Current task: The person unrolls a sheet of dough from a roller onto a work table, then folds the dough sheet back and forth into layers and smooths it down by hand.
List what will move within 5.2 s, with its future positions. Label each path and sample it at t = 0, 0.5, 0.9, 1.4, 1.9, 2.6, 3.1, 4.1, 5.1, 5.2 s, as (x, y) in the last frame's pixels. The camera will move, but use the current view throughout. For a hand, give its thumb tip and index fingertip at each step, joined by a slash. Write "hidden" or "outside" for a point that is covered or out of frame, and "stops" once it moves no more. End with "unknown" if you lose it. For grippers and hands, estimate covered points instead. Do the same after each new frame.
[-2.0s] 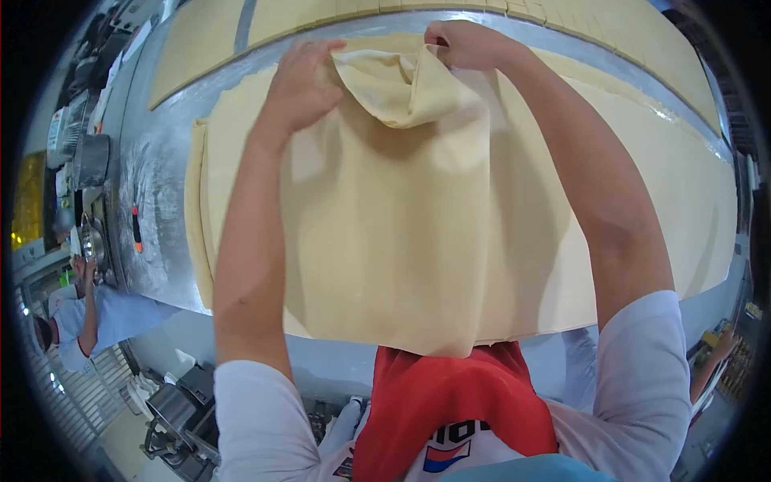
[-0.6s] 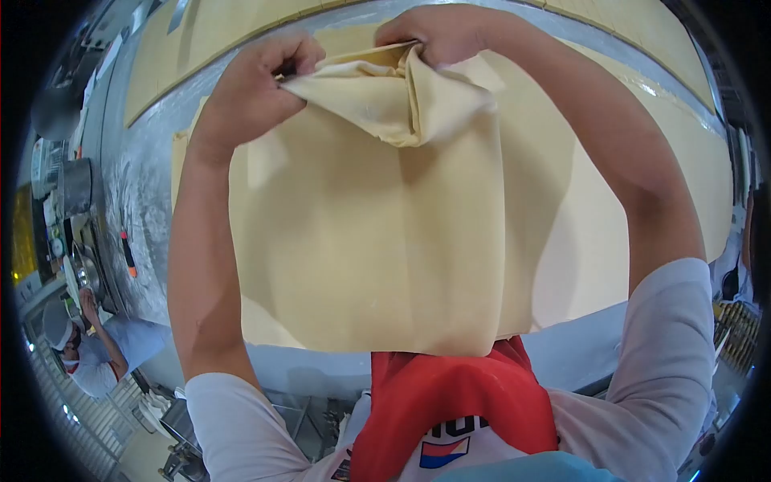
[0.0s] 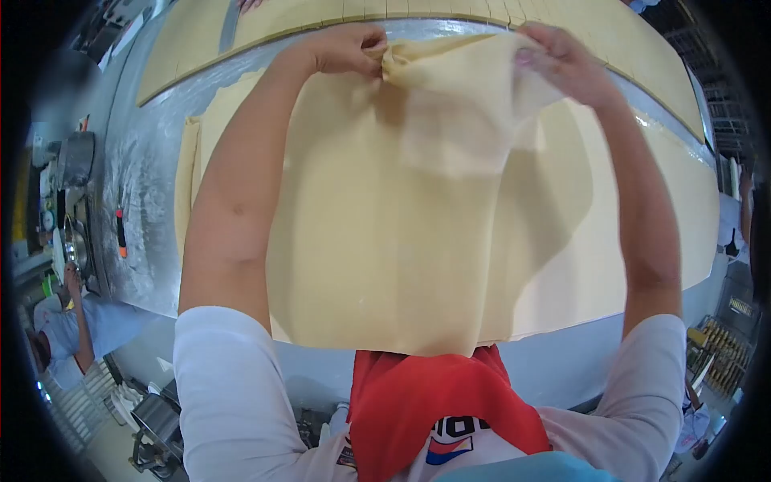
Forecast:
large pale yellow dough sheet: (398, 205) (397, 209) (381, 200) (368, 204) (365, 198) (358, 198) (365, 195) (361, 204) (355, 232) (349, 228)
left hand: (382, 77)/(381, 58) (394, 74)/(375, 60) (378, 68)/(359, 61) (355, 75)/(351, 54) (327, 80)/(322, 67) (324, 73)/(307, 60) (330, 64)/(313, 59) (316, 56)/(309, 56) (301, 272)/(257, 253) (315, 279)/(273, 260)
right hand: (515, 54)/(506, 50) (446, 65)/(429, 30) (412, 61)/(433, 51) (403, 57)/(414, 40) (362, 54)/(386, 45) (342, 59)/(361, 55) (387, 65)/(405, 56) (405, 45)/(415, 31) (272, 131)/(261, 94) (266, 117)/(258, 80)

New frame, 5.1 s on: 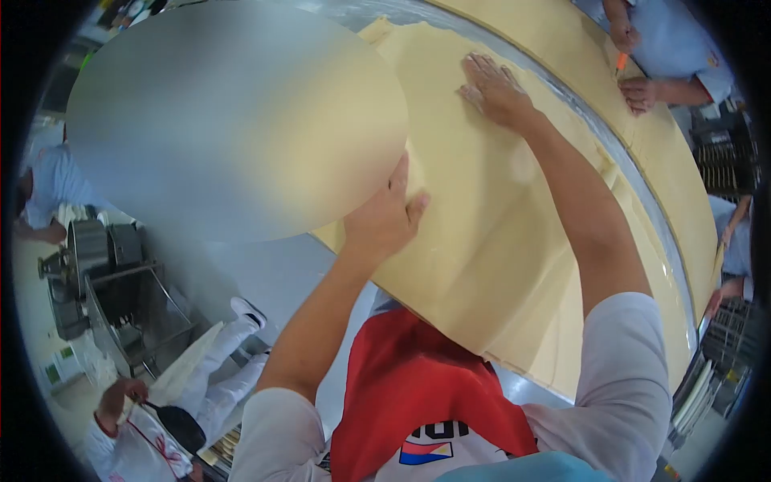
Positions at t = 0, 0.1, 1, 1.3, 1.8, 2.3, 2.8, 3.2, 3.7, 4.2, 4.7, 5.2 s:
large pale yellow dough sheet: (476, 199) (471, 193) (471, 270) (496, 247) (509, 247) (515, 258) (506, 226) (519, 240) (509, 218) (526, 254) (499, 236) (524, 263)
left hand: (421, 194)/(398, 151) (428, 207)/(405, 167) (365, 214)/(336, 175) (443, 300)/(426, 262) (515, 357)/(509, 330) (506, 360)/(499, 340) (422, 409)/(401, 400) (488, 406)/(468, 401) (501, 344)/(494, 328) (439, 323)/(411, 314) (487, 355)/(472, 354) (480, 329)/(471, 321)
right hand: (464, 86)/(472, 58) (466, 74)/(476, 47) (461, 173)/(466, 135) (602, 205)/(614, 187) (610, 193)/(623, 197) (612, 209)/(628, 200) (610, 217)/(623, 200) (610, 235)/(610, 217) (542, 190)/(575, 159) (592, 231)/(605, 212) (610, 198)/(607, 177) (583, 208)/(585, 184)

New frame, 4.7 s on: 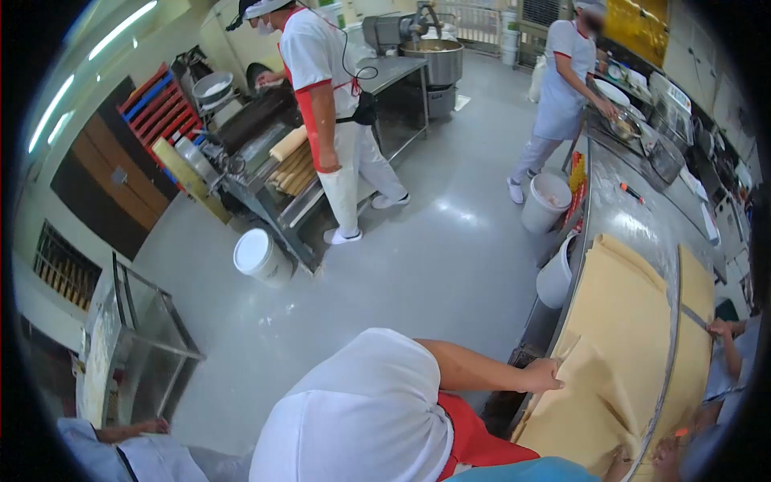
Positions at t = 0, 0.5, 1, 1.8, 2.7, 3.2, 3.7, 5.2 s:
large pale yellow dough sheet: (602, 374) (585, 402) (584, 425) (573, 417) (564, 474) (558, 457) (570, 420) (584, 443)
left hand: (561, 384)/(551, 379) (548, 388)/(548, 382) (568, 393)/(569, 389) (563, 415)/(564, 410) (531, 472)/(533, 469) (551, 424)/(546, 429) (569, 356)/(563, 358) (620, 455)/(633, 458)
right hand: (618, 453)/(626, 448) (616, 429)/(627, 424) (625, 444)/(632, 446) (624, 449)/(627, 450) outside outside/(569, 481) (510, 453)/(526, 443) outside

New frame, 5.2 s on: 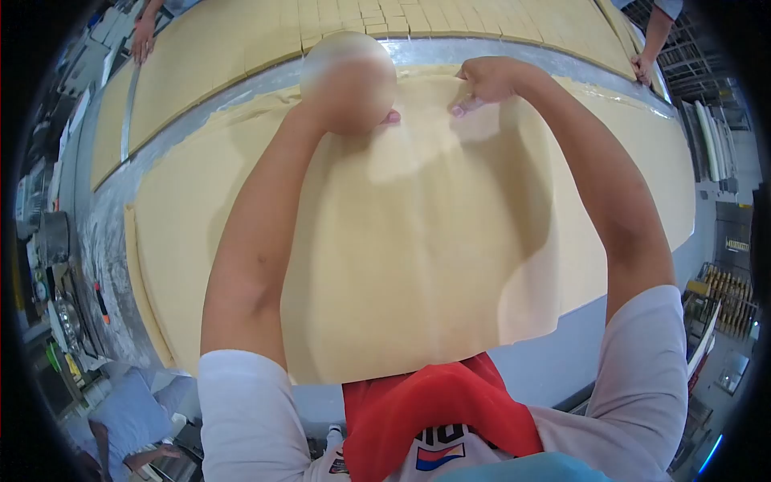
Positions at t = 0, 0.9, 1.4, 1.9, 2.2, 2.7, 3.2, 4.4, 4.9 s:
large pale yellow dough sheet: (404, 223) (423, 214) (427, 212) (419, 204) (414, 204) (401, 206) (393, 208) (380, 220) (310, 234)
left hand: (391, 114)/(383, 71) (409, 112)/(397, 75) (427, 104)/(434, 66) (407, 90)/(382, 96) (420, 84)/(391, 81) (386, 85)/(356, 87) (390, 74)/(365, 72) (318, 94)/(290, 85) (299, 102)/(283, 90)
right hand: (457, 119)/(468, 94) (467, 82)/(493, 80) (493, 96)/(510, 83) (462, 73)/(495, 78) (450, 69)/(463, 58) (429, 68)/(449, 68) (394, 90)/(394, 65) (412, 118)/(421, 79) (320, 79)/(317, 40)

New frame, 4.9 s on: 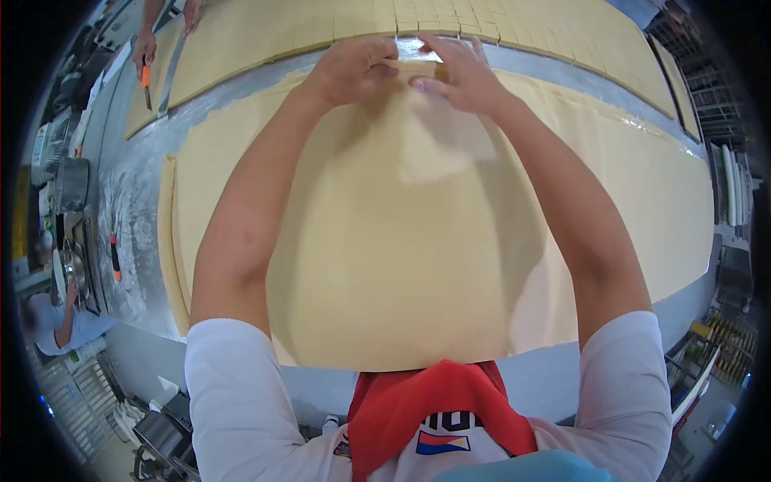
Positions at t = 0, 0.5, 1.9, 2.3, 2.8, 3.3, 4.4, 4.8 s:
large pale yellow dough sheet: (404, 211) (385, 206) (376, 215) (356, 212) (434, 226) stops
left hand: (403, 80)/(385, 65) (373, 63)/(354, 62) (315, 125)/(299, 93) (300, 144)/(270, 118) (265, 335)/(228, 333) (277, 326)/(233, 335) (494, 333)/(458, 319) (303, 316)/(256, 323)
right hand: (425, 64)/(428, 25) (410, 48)/(422, 44) (373, 128)/(384, 86) (439, 98)/(447, 65) (339, 122)/(329, 84) (442, 156)/(436, 113) (488, 112)/(479, 77) (511, 275)/(484, 251)

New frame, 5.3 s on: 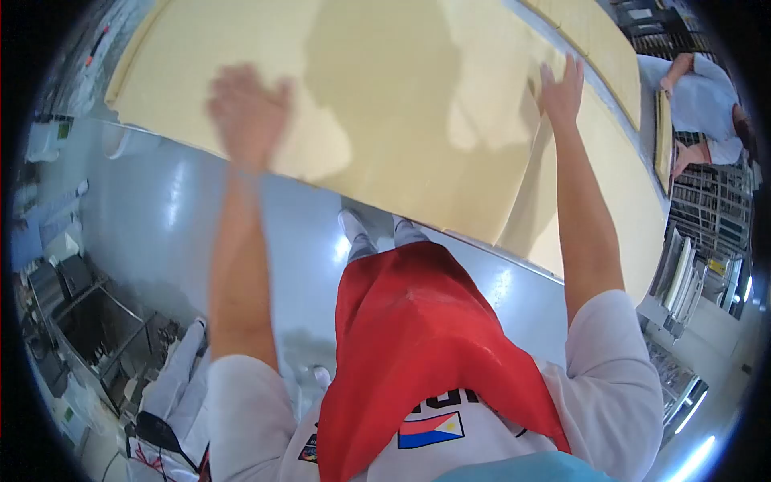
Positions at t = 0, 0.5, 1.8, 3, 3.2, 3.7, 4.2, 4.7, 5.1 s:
large pale yellow dough sheet: (385, 102) (382, 103) (433, 117) (441, 117) (471, 134) (487, 153) (489, 154) (471, 144) (475, 130)
left hand: (283, 83)/(241, 65) (509, 195)/(489, 138) (488, 249)/(479, 252) (522, 209)/(511, 198) (574, 251)/(559, 234) (522, 285)/(522, 270) (489, 276)/(491, 260) (490, 256)/(492, 245) (497, 243)/(500, 248)
right hand: (544, 65)/(573, 52) (554, 80)/(549, 70) (537, 68)/(540, 49) (574, 44)/(565, 33) (612, 73)/(610, 71) (604, 83)/(590, 91) (590, 45)/(579, 50) (557, 13)/(542, 23) (566, 23)/(565, 20)

